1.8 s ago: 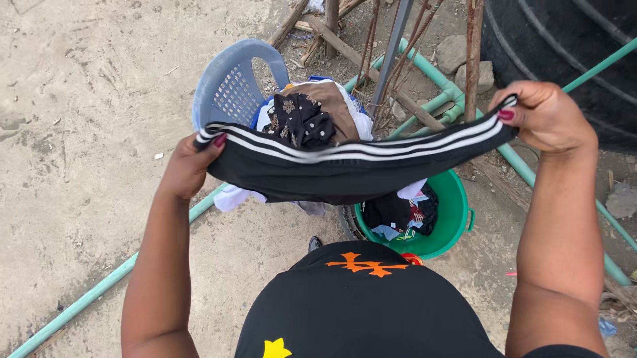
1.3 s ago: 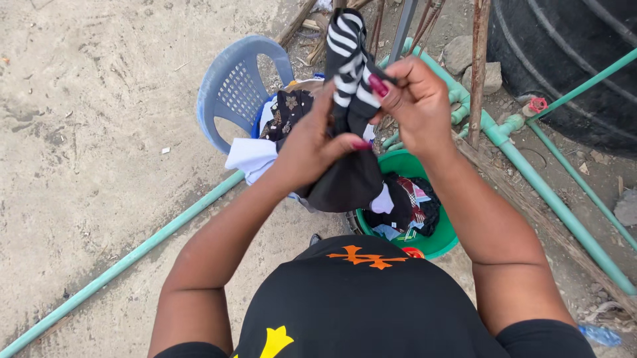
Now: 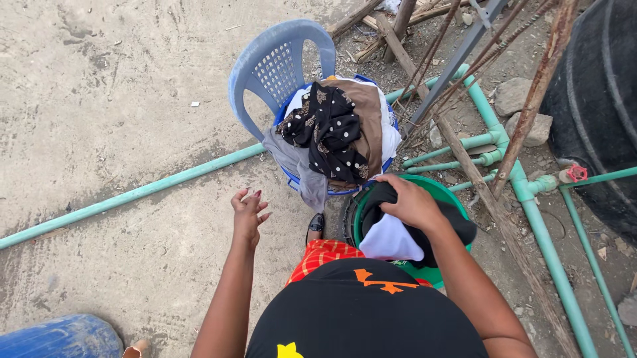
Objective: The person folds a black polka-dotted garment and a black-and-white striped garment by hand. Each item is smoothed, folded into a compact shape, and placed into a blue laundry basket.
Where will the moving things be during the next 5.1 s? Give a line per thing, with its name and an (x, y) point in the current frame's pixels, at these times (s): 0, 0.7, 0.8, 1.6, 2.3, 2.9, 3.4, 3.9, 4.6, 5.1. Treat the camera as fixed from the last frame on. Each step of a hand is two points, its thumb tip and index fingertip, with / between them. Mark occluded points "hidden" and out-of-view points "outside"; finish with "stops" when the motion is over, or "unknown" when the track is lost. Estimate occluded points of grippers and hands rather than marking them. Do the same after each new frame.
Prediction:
black garment with white stripes: (403, 227) (326, 109) (330, 92) stops
dark grey sleeveless top: (393, 215) (393, 215) (393, 215) (393, 215) (393, 215) (393, 215) (390, 205) (390, 214) (387, 214) (327, 215)
left hand: (257, 195)/(247, 191) (285, 131)/(266, 112) (293, 123)/(270, 97) (342, 96)/(327, 73) (332, 91)/(317, 71) (329, 88)/(314, 68) (326, 87)/(310, 68) (322, 79)/(303, 60) (357, 201)/(362, 204) (332, 202)/(325, 202)
right hand: (382, 207)/(379, 176) (331, 138)/(347, 118) (336, 132)/(353, 112) (339, 111)/(359, 92) (338, 115)/(356, 99) (388, 204)/(402, 199) (371, 191)/(383, 195) (403, 212)/(402, 215) (348, 205)/(362, 184) (354, 213)/(377, 187)

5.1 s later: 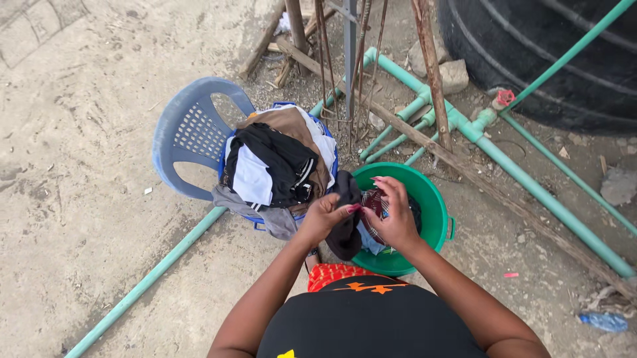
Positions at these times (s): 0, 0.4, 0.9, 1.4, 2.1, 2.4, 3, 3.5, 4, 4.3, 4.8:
dark grey sleeveless top: (344, 217) (340, 235) (243, 235) (172, 218) (112, 216) (143, 200) (135, 218) (124, 216) (144, 197) (85, 225) (130, 198)
left hand: (349, 207)/(344, 209) (305, 207)/(302, 196) (225, 188)/(239, 188) (182, 192)/(186, 184) (141, 147)/(155, 140) (174, 178)/(166, 164) (149, 176)/(146, 161) (172, 178)/(162, 159) (160, 159)/(173, 145) (159, 164)/(172, 152) (161, 161)/(165, 151)
right hand: (368, 208)/(376, 186) (352, 178)/(345, 166) (289, 157)/(289, 161) (239, 117)/(232, 112) (207, 158)/(204, 142) (207, 120)/(203, 124) (231, 137)/(229, 128) (209, 153)/(206, 146) (235, 137)/(246, 137) (195, 182)/(194, 156) (210, 154)/(208, 145)

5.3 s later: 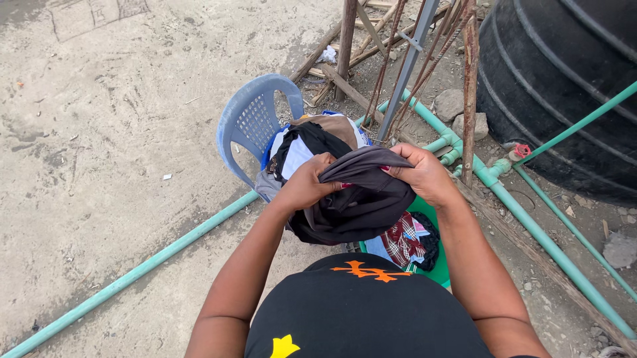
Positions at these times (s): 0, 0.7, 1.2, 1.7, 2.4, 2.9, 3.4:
dark grey sleeveless top: (356, 197) (340, 189) (371, 195) (338, 192) (339, 189) (336, 173) (337, 177)
left hand: (346, 188)/(344, 174) (326, 156)/(338, 150) (358, 214)/(363, 203) (324, 171)/(332, 161) (277, 149)/(280, 141) (296, 167)/(311, 160) (273, 157)/(314, 152)
right hand: (386, 169)/(384, 161) (363, 182)/(366, 180) (398, 144)/(398, 151) (373, 197)/(371, 197) (432, 207)/(429, 206) (448, 152)/(439, 151) (455, 147)/(439, 125)

